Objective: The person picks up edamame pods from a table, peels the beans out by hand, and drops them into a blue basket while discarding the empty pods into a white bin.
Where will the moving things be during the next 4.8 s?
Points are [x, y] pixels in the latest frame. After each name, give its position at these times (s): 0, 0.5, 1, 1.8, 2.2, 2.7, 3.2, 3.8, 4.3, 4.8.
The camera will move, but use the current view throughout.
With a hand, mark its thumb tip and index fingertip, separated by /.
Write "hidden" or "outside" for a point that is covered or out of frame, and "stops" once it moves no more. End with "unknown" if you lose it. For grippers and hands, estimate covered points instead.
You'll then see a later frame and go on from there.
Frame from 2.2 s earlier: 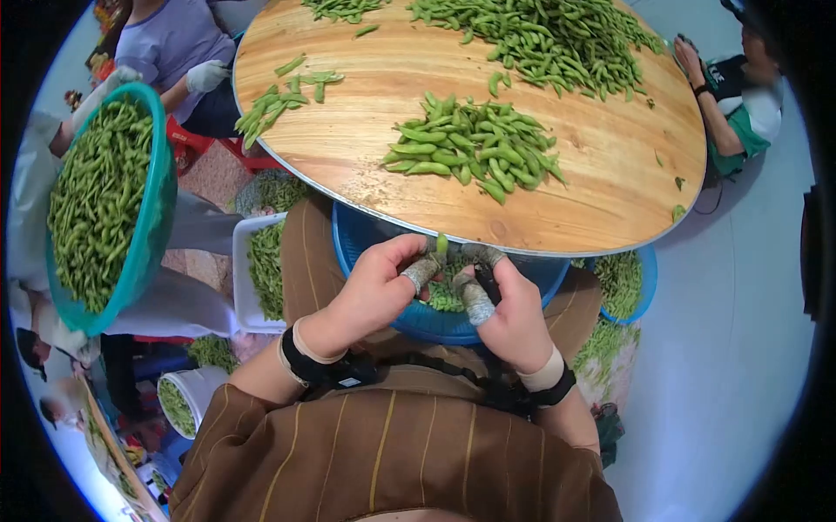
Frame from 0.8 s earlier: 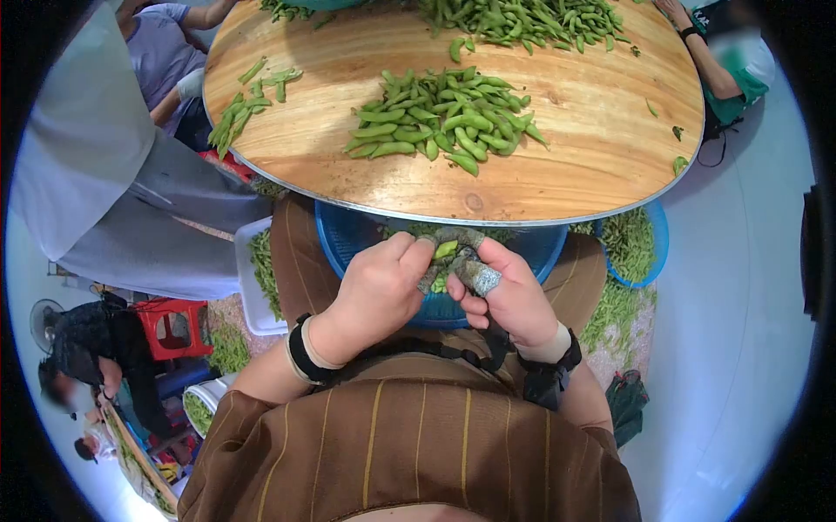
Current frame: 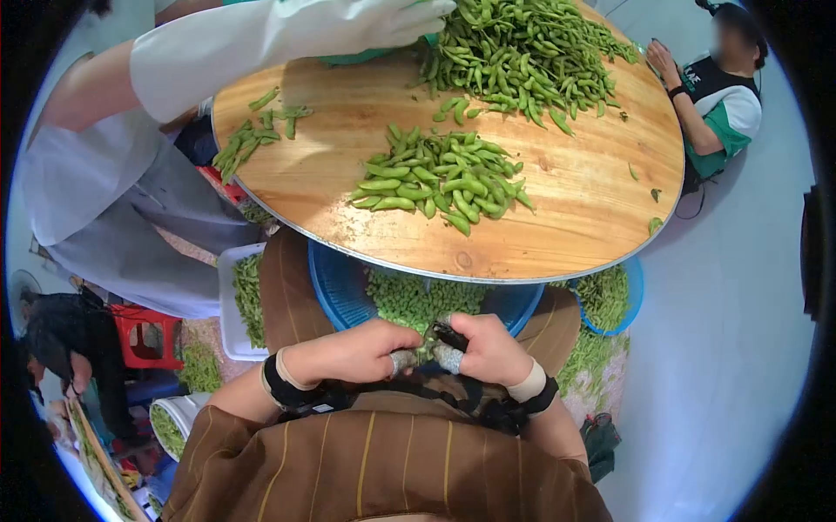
green edamame pod: [426, 350] [414, 327] [410, 365] hidden hidden hidden hidden hidden hidden hidden
green edamame pod: hidden hidden hidden hidden [379, 181] [447, 323] [438, 322] [443, 303] [438, 313] [426, 326]
left hand: [409, 358]/[416, 355] [395, 339]/[394, 335] [396, 374]/[404, 378] [368, 211]/[378, 190] [373, 186]/[375, 171] [417, 341]/[427, 320] [415, 343]/[422, 340] [416, 326]/[422, 313] [421, 330]/[428, 333] [414, 338]/[417, 333]
right hand: [434, 352]/[438, 333] [429, 335]/[438, 319] [420, 353]/[422, 354] [442, 368]/[453, 360] [442, 375]/[456, 369] [453, 330]/[449, 327] [440, 336]/[438, 315] [456, 331]/[443, 315] [454, 330]/[441, 316] [441, 332]/[436, 324]

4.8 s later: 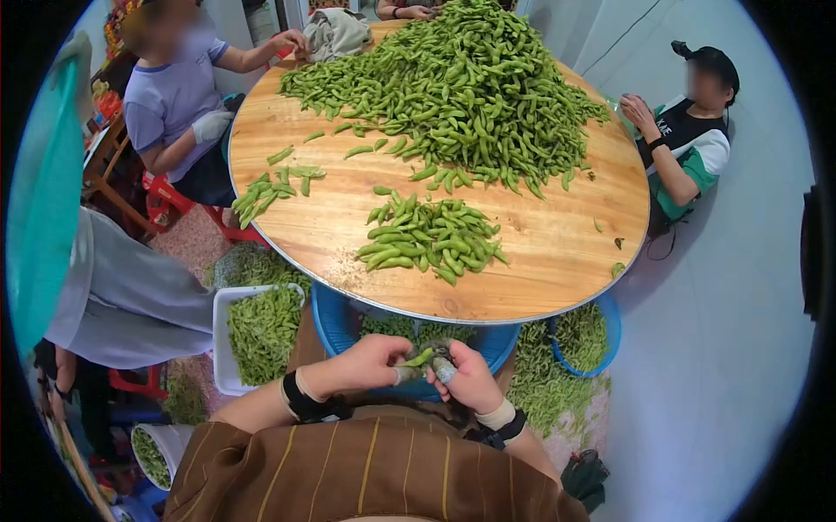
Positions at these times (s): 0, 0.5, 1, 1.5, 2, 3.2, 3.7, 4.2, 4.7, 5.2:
green edamame pod: [419, 359] [411, 359] [417, 358] [414, 352] [335, 350] hidden hidden hidden hidden hidden
green edamame pod: hidden hidden hidden hidden hidden [420, 326] [421, 306] [420, 279] [424, 299] [429, 308]
left hand: [410, 369]/[411, 366] [401, 366]/[403, 371] [406, 363]/[411, 369] [397, 361]/[406, 364] [320, 356]/[333, 345] [410, 330]/[417, 312] [408, 316]/[415, 305] [405, 285]/[416, 263] [411, 319]/[420, 323] [413, 330]/[419, 324]
right hand: [432, 364]/[428, 358] [418, 367]/[414, 356] [423, 365]/[424, 349] [421, 362]/[429, 347] [433, 346]/[435, 334] [433, 320]/[428, 315] [441, 306]/[432, 301] [463, 279]/[460, 273] [445, 321]/[436, 311] [441, 332]/[431, 315]

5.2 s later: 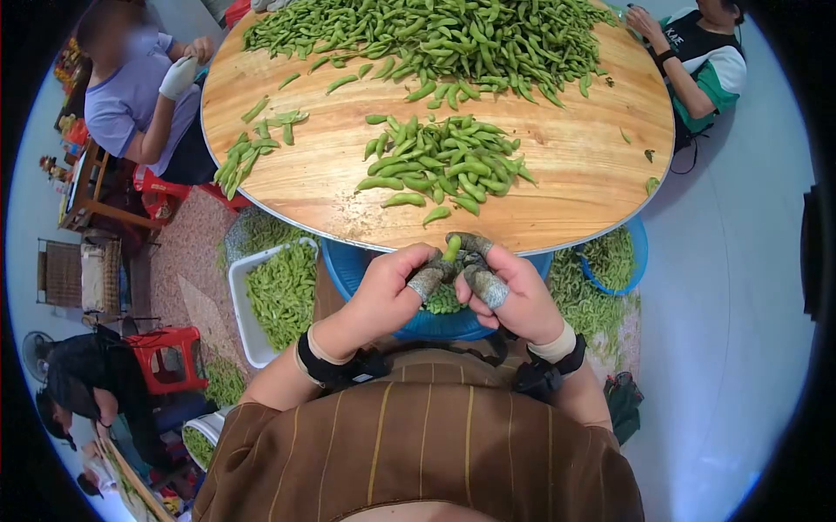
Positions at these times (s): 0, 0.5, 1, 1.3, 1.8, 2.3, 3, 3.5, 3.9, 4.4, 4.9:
green edamame pod: [452, 248] [453, 267] [450, 284] [437, 300] hidden hidden hidden hidden hidden hidden hidden
green edamame pod: [438, 214] [438, 214] [438, 214] [438, 214] [435, 215] [439, 228] [444, 246] [451, 268] [452, 285] hidden hidden
green edamame pod: [405, 200] [405, 200] [405, 200] [405, 200] [405, 200] [405, 200] [405, 200] [405, 200] [405, 200] [405, 200] [425, 217]
left hand: [437, 276]/[443, 267] [436, 280]/[440, 284] [423, 289]/[434, 301] [416, 299]/[425, 308] [397, 256]/[413, 234] [422, 241]/[444, 217] [433, 268]/[443, 261] [433, 278]/[439, 275] [424, 274]/[441, 289] [329, 301]/[324, 293] [397, 238]/[410, 216]
right hand: [471, 276]/[455, 256] [468, 284]/[448, 269] [449, 297]/[454, 279] [451, 306]/[452, 289] [459, 299]/[461, 287] [480, 287]/[474, 273] [472, 268]/[459, 247] [464, 294]/[446, 277] [456, 297]/[450, 273] [440, 309]/[439, 295] [464, 291]/[462, 275]

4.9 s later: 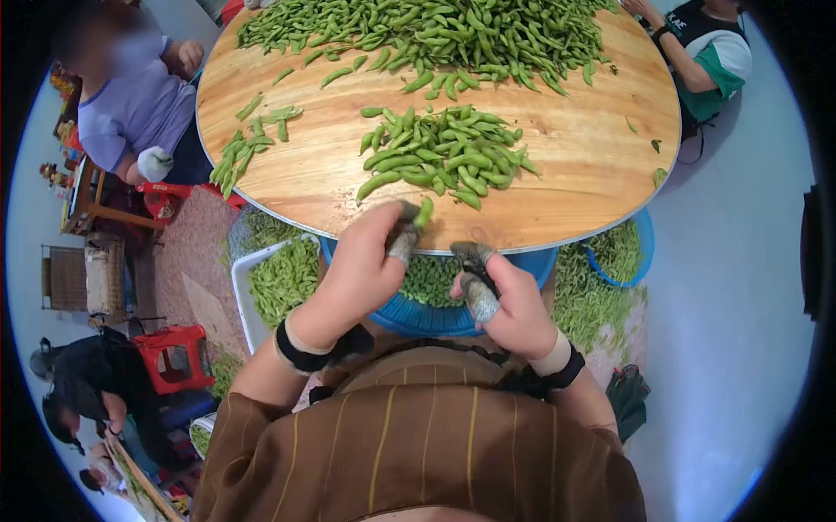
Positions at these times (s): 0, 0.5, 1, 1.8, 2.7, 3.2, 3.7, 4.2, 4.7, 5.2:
green edamame pod: [423, 213] [449, 253] [448, 269] [434, 293] hidden hidden hidden hidden hidden hidden
green edamame pod: [379, 181] [379, 181] [379, 181] [379, 181] [385, 189] [430, 261] [443, 257] [442, 287] stops
left hand: [394, 235]/[407, 212] [428, 277]/[435, 258] [426, 290]/[429, 270] [421, 307]/[423, 298] [348, 217]/[357, 189] [423, 294]/[433, 283] [425, 286]/[434, 267] [430, 313]/[430, 304] [428, 305]/[440, 309] [426, 310]/[437, 301]
right hand: [465, 290]/[462, 273] [466, 288]/[447, 257] [462, 290]/[446, 275] [455, 301]/[464, 287] [438, 297]/[443, 282] [445, 274]/[438, 269] [458, 295]/[444, 276] [457, 302]/[436, 285] [459, 303]/[447, 290] [468, 296]/[475, 283]

